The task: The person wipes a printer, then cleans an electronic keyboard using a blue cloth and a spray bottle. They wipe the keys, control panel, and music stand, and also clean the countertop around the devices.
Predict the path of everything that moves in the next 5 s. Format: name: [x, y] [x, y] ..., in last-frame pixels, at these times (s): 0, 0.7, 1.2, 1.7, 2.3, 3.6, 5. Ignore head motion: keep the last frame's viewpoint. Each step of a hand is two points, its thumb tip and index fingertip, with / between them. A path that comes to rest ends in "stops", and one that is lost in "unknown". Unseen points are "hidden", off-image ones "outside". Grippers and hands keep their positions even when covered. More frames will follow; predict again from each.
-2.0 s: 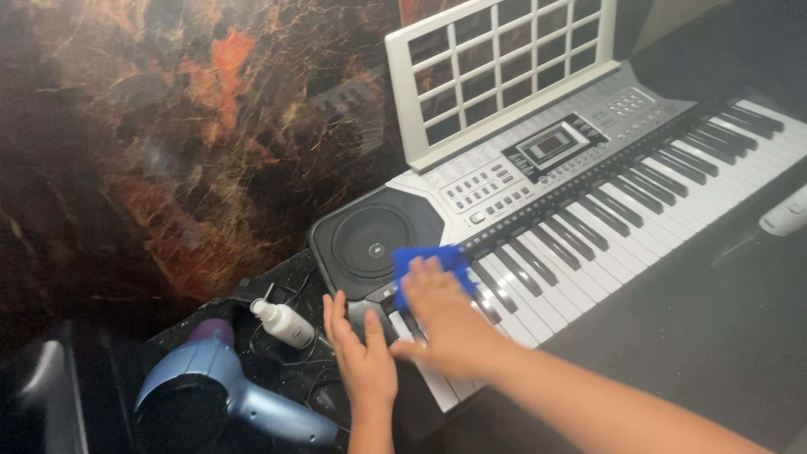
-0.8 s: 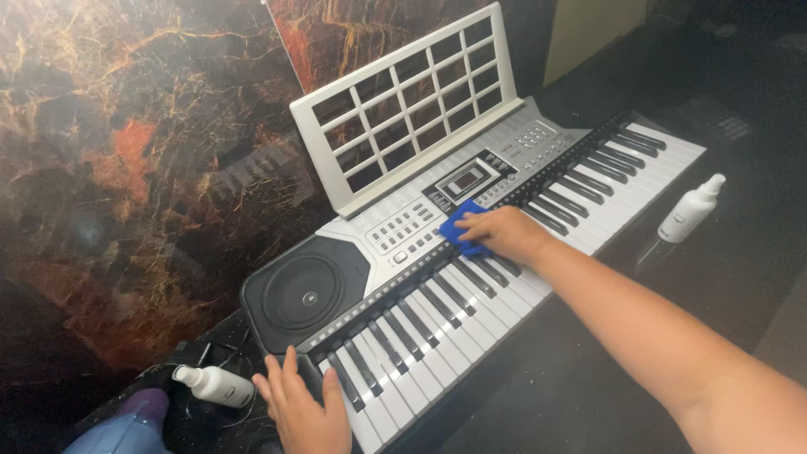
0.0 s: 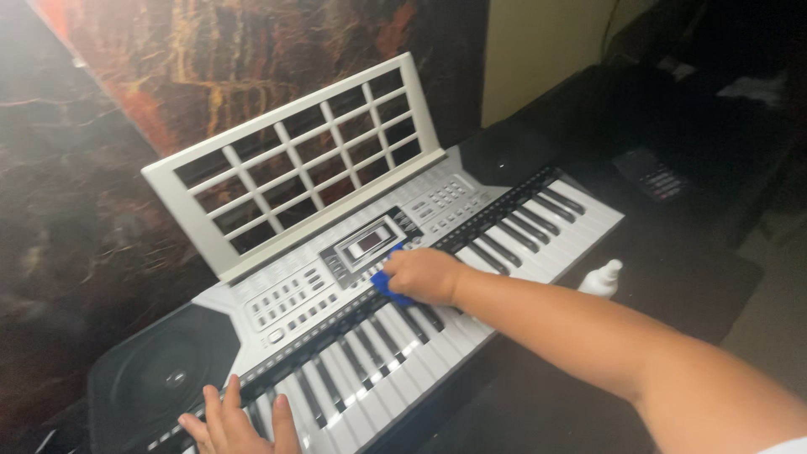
blue cloth: [392, 279] [531, 196] [512, 210] [478, 347] [426, 379] outside outside
small white spray bottle: [599, 284] [599, 284] [599, 284] [599, 284] [590, 289] outside outside
left hand: [281, 403]/[233, 389] [330, 372]/[285, 351] [398, 349]/[367, 321] [468, 339]/[461, 336] [405, 369]/[403, 354] outside outside
right hand: [403, 291]/[406, 291] [536, 196]/[532, 197] [523, 204]/[511, 198] [484, 323]/[475, 317] [583, 291]/[598, 249] outside outside

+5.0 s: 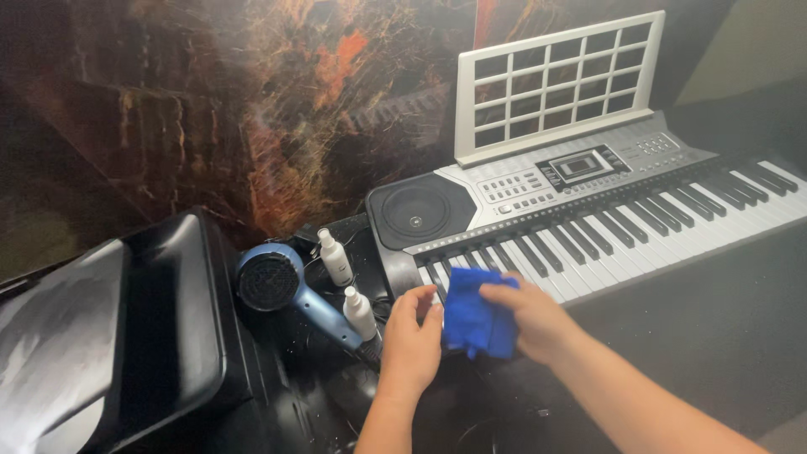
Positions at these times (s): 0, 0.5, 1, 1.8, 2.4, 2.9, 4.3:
blue cloth: [480, 311] [436, 271] [441, 285] [471, 318] [450, 268] [452, 281] [465, 261]
left hand: [435, 307]/[431, 290] [417, 313]/[405, 274] [414, 317]/[395, 271] [408, 314]/[383, 265] [399, 303]/[373, 260] [400, 302]/[377, 258] [424, 303]/[421, 260]
right hand: [487, 286]/[480, 280] [421, 312]/[422, 267] [423, 326]/[430, 268] [437, 386]/[457, 309] [412, 325]/[431, 254] [414, 339]/[436, 268] [430, 311]/[451, 253]

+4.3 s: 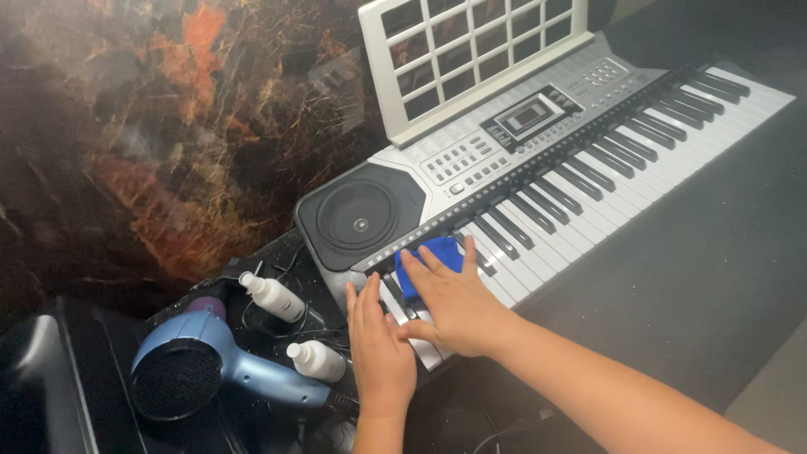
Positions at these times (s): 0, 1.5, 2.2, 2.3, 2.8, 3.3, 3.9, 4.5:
blue cloth: [429, 265] [446, 260] [479, 302] [485, 313] [453, 248] [460, 252] [487, 307] [524, 301]
left hand: [393, 327]/[378, 278] [413, 305]/[400, 270] [411, 305]/[397, 270] [410, 305]/[397, 270] [410, 306]/[396, 270] [410, 305]/[397, 270] [400, 302]/[390, 269] [451, 303]/[447, 276]
right hand: [402, 335]/[411, 258] [423, 316]/[431, 259] [487, 335]/[469, 305] [512, 336]/[483, 316] [440, 283]/[439, 246] [443, 293]/[449, 246] [492, 337]/[474, 307] [556, 276]/[528, 270]

